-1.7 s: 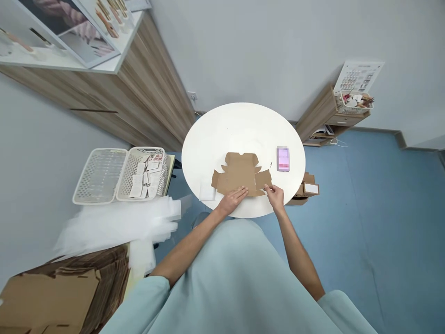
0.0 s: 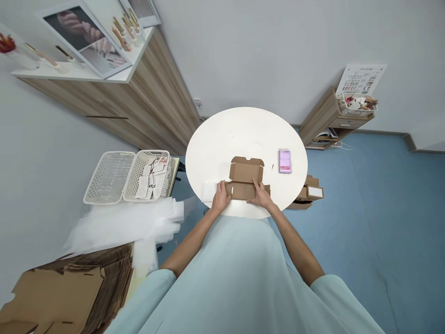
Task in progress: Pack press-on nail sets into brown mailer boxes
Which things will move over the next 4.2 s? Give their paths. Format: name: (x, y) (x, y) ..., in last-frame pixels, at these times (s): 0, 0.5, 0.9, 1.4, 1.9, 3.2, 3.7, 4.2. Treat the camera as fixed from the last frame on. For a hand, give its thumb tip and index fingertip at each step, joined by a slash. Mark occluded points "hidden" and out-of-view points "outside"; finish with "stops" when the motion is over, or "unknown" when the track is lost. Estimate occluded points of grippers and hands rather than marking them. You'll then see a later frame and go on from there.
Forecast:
white foam-wrapped packet: (209, 192) (209, 192) (209, 192) (209, 192) (209, 192) (210, 192) (220, 187) (243, 187)
left hand: (228, 194)/(229, 182) (223, 191)/(221, 185) (234, 189)/(230, 188) (230, 190)/(231, 190) (230, 190)/(232, 191) (211, 195)/(202, 193) (216, 189)/(213, 185) (239, 185)/(239, 179)
right hand: (247, 202)/(253, 178) (246, 196)/(252, 175) (246, 199)/(252, 176) (250, 194)/(255, 178) (263, 191)/(262, 192) (261, 190)/(262, 194) (254, 185)/(254, 183) (249, 184)/(248, 180)

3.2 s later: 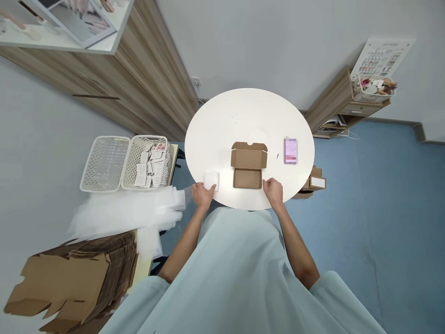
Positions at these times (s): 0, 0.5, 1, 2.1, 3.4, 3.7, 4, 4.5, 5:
white foam-wrapped packet: (211, 181) (222, 177) (247, 178) (247, 176) hidden hidden hidden hidden hidden
left hand: (213, 185)/(203, 182) (218, 179)/(214, 174) (243, 175)/(242, 168) (238, 160)/(232, 153) (234, 180)/(233, 167) (233, 183)/(235, 172) (234, 186)/(237, 176) (233, 184)/(234, 176) (235, 180)/(235, 174)
right hand: (264, 180)/(265, 185) (259, 176)/(258, 174) (253, 174)/(251, 170) (260, 161)/(265, 157) (259, 184)/(262, 170) (260, 186)/(259, 176) (258, 188)/(257, 180) (261, 186)/(259, 181) (261, 182)/(259, 178)

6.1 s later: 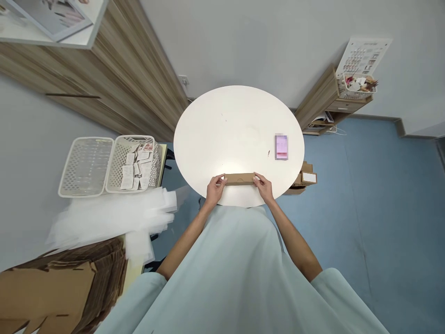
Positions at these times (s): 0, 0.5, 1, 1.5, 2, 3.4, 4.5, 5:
brown cardboard mailer box: (239, 179) (240, 180) (239, 190) (244, 204) (268, 215) (313, 161) (298, 164) (298, 164)
left hand: (226, 179)/(226, 175) (226, 179)/(225, 176) (229, 198)/(226, 193) (231, 214)/(230, 208) (255, 225)/(254, 218) (309, 166)/(307, 163) (310, 169)/(309, 170) (336, 169)/(334, 170)
right hand: (254, 178)/(253, 173) (254, 178)/(253, 174) (253, 199)/(252, 194) (258, 218)/(257, 212) (284, 229)/(282, 223) (323, 166)/(321, 166) (322, 169)/(319, 169) (341, 170)/(334, 171)

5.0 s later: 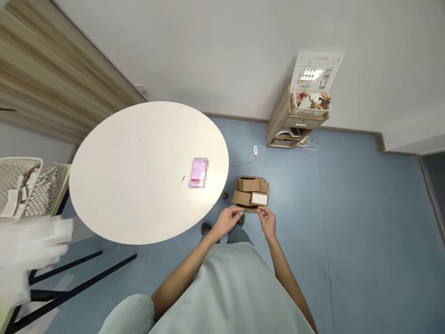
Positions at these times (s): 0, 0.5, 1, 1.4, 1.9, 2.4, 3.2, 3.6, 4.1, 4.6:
left hand: (242, 212)/(245, 211) (163, 258)/(173, 250) (37, 314)/(62, 290) outside outside outside/(12, 214) outside outside outside outside
right hand: (258, 210)/(257, 208) (203, 242)/(208, 234) (71, 291)/(86, 275) (5, 285)/(23, 271) outside outside outside outside outside/(10, 238) outside

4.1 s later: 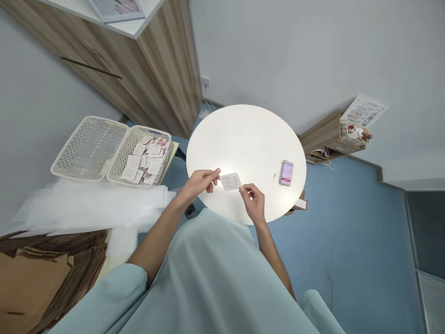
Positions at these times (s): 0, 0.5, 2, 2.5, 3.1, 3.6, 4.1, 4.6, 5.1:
card of dark press-on nails: (231, 182) (224, 182) (205, 177) (208, 184) (211, 180) (216, 183) (219, 184) (217, 187) (223, 182)
left hand: (224, 170)/(220, 183) (218, 181)/(213, 190) (196, 181)/(195, 176) (195, 185)/(217, 183) (215, 189)/(210, 173) (208, 186)/(207, 183) (212, 186)/(209, 187) (211, 179)/(212, 177) (215, 183)/(214, 180)
right hand: (242, 188)/(240, 191) (238, 181)/(234, 180) (213, 173)/(215, 178) (217, 176)/(218, 181) (214, 180)/(217, 185) (224, 180)/(225, 186) (231, 178)/(230, 184) (226, 196)/(224, 197) (234, 183)/(232, 187)

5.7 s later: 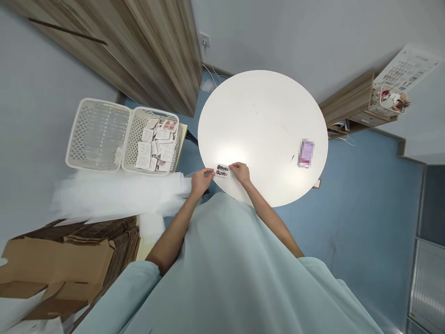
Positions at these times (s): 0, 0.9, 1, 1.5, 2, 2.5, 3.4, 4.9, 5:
card of dark press-on nails: (222, 171) hidden hidden hidden hidden hidden hidden (222, 182) (222, 182)
clear plastic case: hidden hidden hidden hidden (97, 167) (150, 172) (250, 182) (235, 187) (233, 187)
left hand: (215, 172)/(215, 172) (103, 166)/(101, 159) (100, 166)/(94, 159) (119, 166)/(127, 166) (101, 168)/(108, 160) (143, 170)/(154, 159) (255, 191)/(248, 169) (227, 209)/(229, 182) (225, 209)/(226, 182)
right hand: (230, 166)/(230, 168) (163, 159)/(172, 158) (154, 158)/(164, 158) (147, 156)/(157, 158) (144, 159)/(152, 160) (157, 176)/(168, 173) (255, 195)/(254, 178) (252, 178)/(242, 180) (249, 175)/(240, 178)

